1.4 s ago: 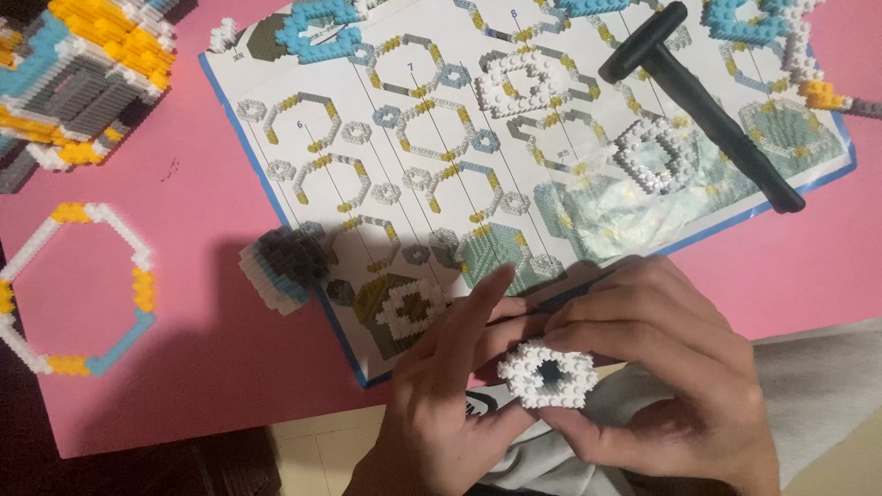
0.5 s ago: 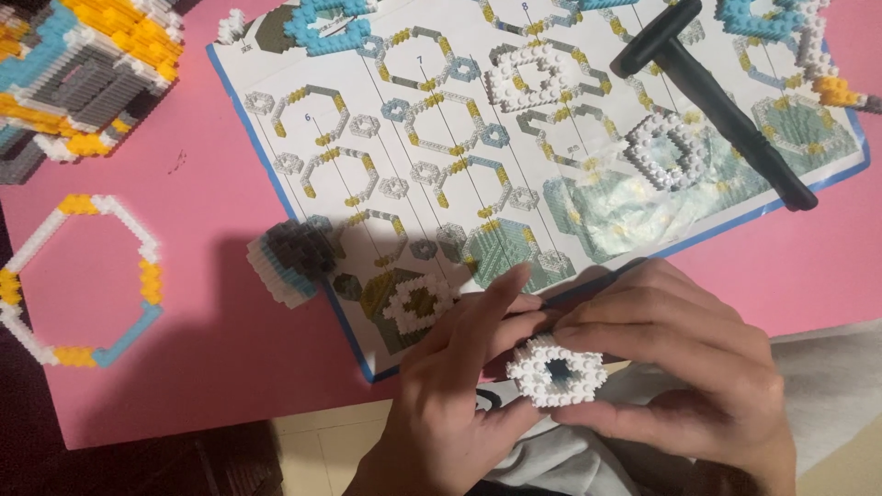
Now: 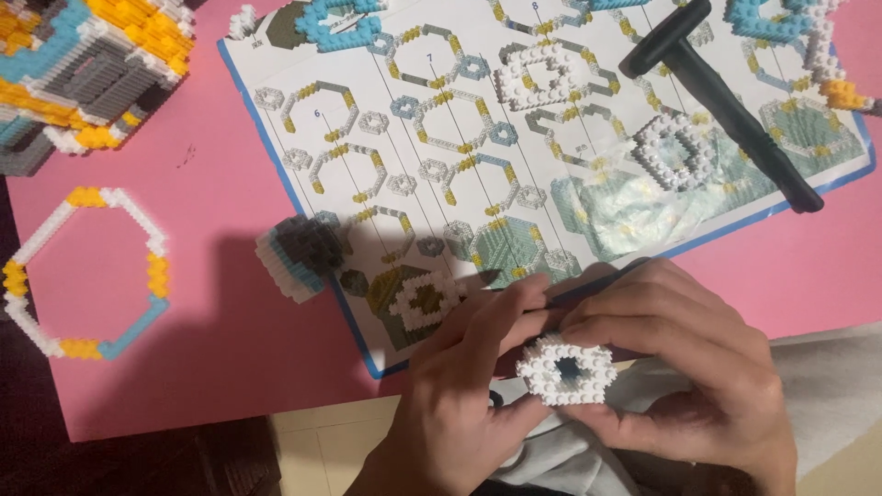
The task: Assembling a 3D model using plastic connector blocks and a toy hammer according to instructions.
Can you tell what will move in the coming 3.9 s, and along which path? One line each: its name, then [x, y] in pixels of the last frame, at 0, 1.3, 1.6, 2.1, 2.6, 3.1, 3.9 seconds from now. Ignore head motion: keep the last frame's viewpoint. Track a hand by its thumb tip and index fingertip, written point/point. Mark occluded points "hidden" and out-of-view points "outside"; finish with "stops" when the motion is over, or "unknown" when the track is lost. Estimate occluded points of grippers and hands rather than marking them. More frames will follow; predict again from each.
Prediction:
white, blue and gray block assembly: [568, 371] [610, 446] [612, 444] [643, 493] outside [614, 452] [627, 444]
left hand: [555, 383]/[526, 273] outside/[595, 416] outside/[585, 416] outside/[653, 468] outside/[628, 467] outside/[621, 416] outside/[628, 403]
right hand: [560, 410]/[573, 341] outside/[604, 403] [620, 485]/[603, 401] outside/[636, 451] outside/[694, 439] [606, 495]/[644, 448] [606, 466]/[658, 424]

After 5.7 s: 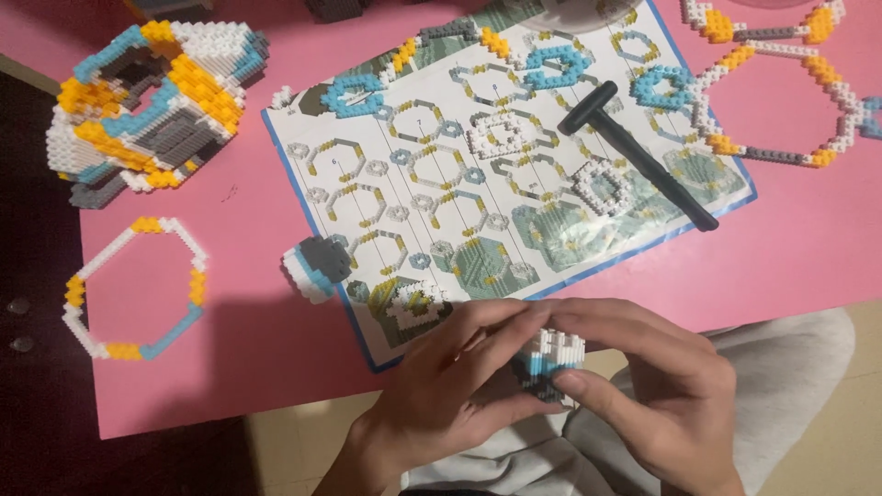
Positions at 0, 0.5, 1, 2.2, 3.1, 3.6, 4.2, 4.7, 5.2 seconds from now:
white, blue and gray block assembly: [553, 362] [553, 366] [555, 381] [559, 400] [587, 397] [574, 379] [568, 388] [559, 385] [561, 376]
left hand: [553, 405]/[542, 315] [553, 400]/[545, 327] [575, 448]/[547, 331] [577, 432]/[551, 366] [588, 430]/[560, 344] [568, 414]/[546, 323] [567, 416]/[528, 326] [554, 417]/[537, 348] [554, 411]/[535, 343]
right hand: [560, 387]/[558, 329] [560, 391]/[563, 339] [590, 393]/[585, 346] [581, 442]/[580, 350] [604, 446]/[594, 355] [561, 425]/[579, 355] [559, 433]/[572, 364] [539, 442]/[565, 357] [543, 416]/[564, 350]

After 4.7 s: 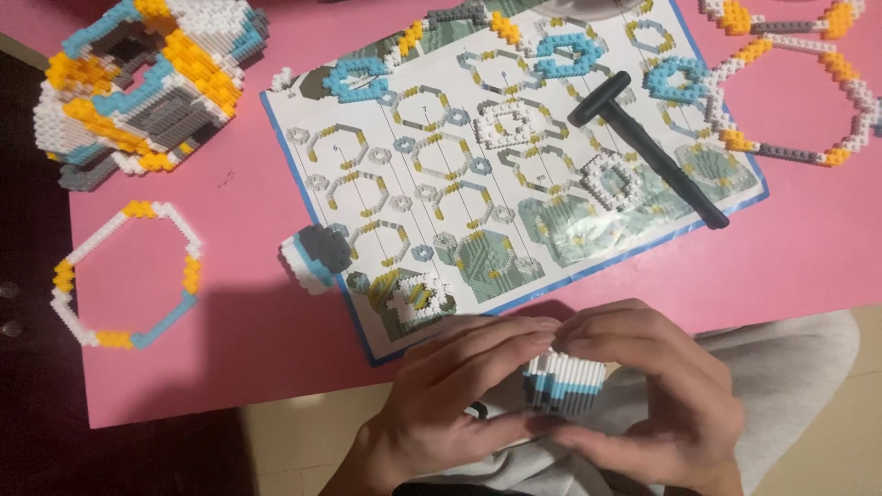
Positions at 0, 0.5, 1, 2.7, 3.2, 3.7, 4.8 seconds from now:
white, blue and gray block assembly: [564, 380] [565, 371] [568, 341] [555, 301] [559, 299] [556, 308] [554, 307]
black toy hammer: [652, 150] [652, 150] [652, 150] [727, 397] [782, 431] [643, 404] [705, 339]
left hand: [557, 413]/[543, 341] [556, 407]/[540, 337] [568, 396]/[551, 306] [543, 325]/[545, 271] [551, 330]/[544, 276] [544, 338]/[546, 278] [569, 333]/[545, 287]
right hand: [541, 438]/[570, 352] [546, 412]/[569, 345] [554, 384]/[579, 325] [777, 465]/[762, 453] [817, 448]/[801, 452] [742, 470]/outside [789, 434]/[738, 435]

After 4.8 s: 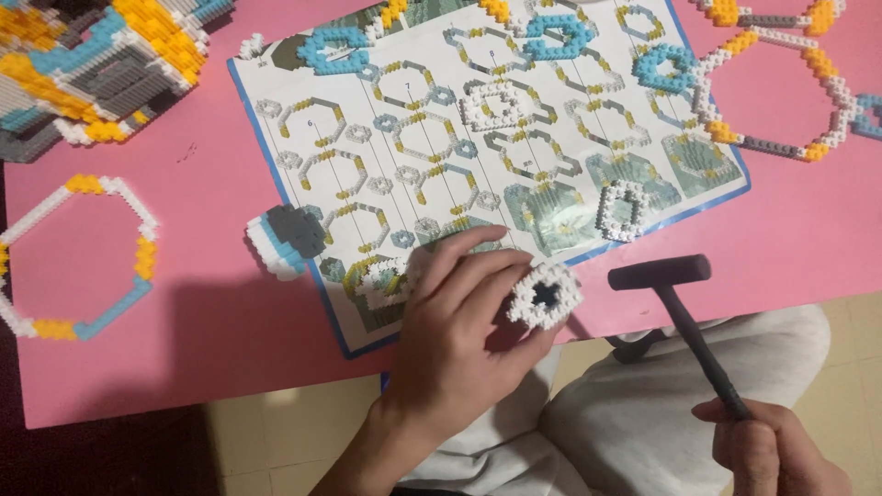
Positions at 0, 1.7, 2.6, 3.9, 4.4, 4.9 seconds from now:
white, blue and gray block assembly: [544, 295] [554, 282] [551, 369] [574, 434] [568, 431] [567, 430]
black toy hammer: [686, 328] [663, 341] [541, 217] stops
left hand: [558, 322]/[536, 275] [548, 306]/[537, 254] [551, 405]/[562, 381] [580, 468]/[561, 433] [569, 470]/[517, 394] [573, 457]/[521, 388]
right hand: [757, 418]/[708, 419] [728, 395]/[718, 404] [607, 314]/[629, 270] [554, 492]/[581, 420] [541, 494]/[563, 416] [543, 489]/[575, 415]

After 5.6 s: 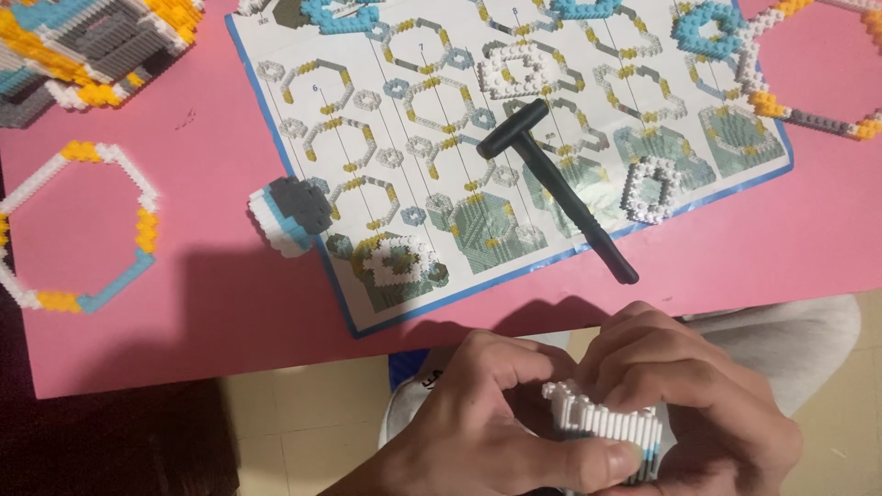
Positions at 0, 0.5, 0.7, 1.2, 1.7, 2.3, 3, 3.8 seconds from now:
white, blue and gray block assembly: [606, 428] [631, 400] [624, 380] [604, 373] [592, 359] [595, 348] [587, 355] [597, 354]
left hand: [605, 457]/[591, 423] [607, 451]/[628, 349] [610, 431]/[626, 352] [607, 424]/[600, 325] [593, 414]/[578, 316] [601, 403]/[573, 293] [589, 415]/[568, 299] [601, 400]/[567, 302]
right hand: [590, 474]/[612, 413] [646, 450]/[672, 365] [640, 435]/[659, 359] [624, 405]/[640, 368] [609, 386]/[637, 359] [609, 394]/[634, 343] [596, 386]/[622, 341] [595, 453]/[623, 331]

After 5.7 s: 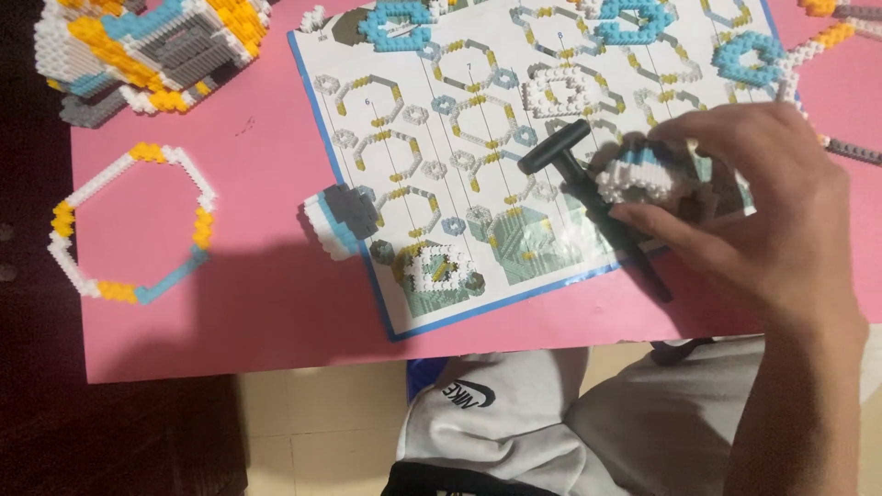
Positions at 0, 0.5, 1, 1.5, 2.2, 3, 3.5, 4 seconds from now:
white, blue and gray block assembly: [340, 220] [340, 220] [346, 227] [342, 245] [448, 264] [495, 277] [493, 280] [494, 297]
small white block ring: [437, 269] [437, 269] [437, 269] [469, 299] [616, 355] [607, 345] [601, 341] [599, 340]
right hand: [631, 216]/[674, 121] [624, 208]/[666, 131] [456, 314]/[493, 261] [456, 328]/[492, 276] [602, 374]/[655, 341] [597, 363]/[646, 333] [589, 363]/[641, 329] [577, 376]/[628, 325]

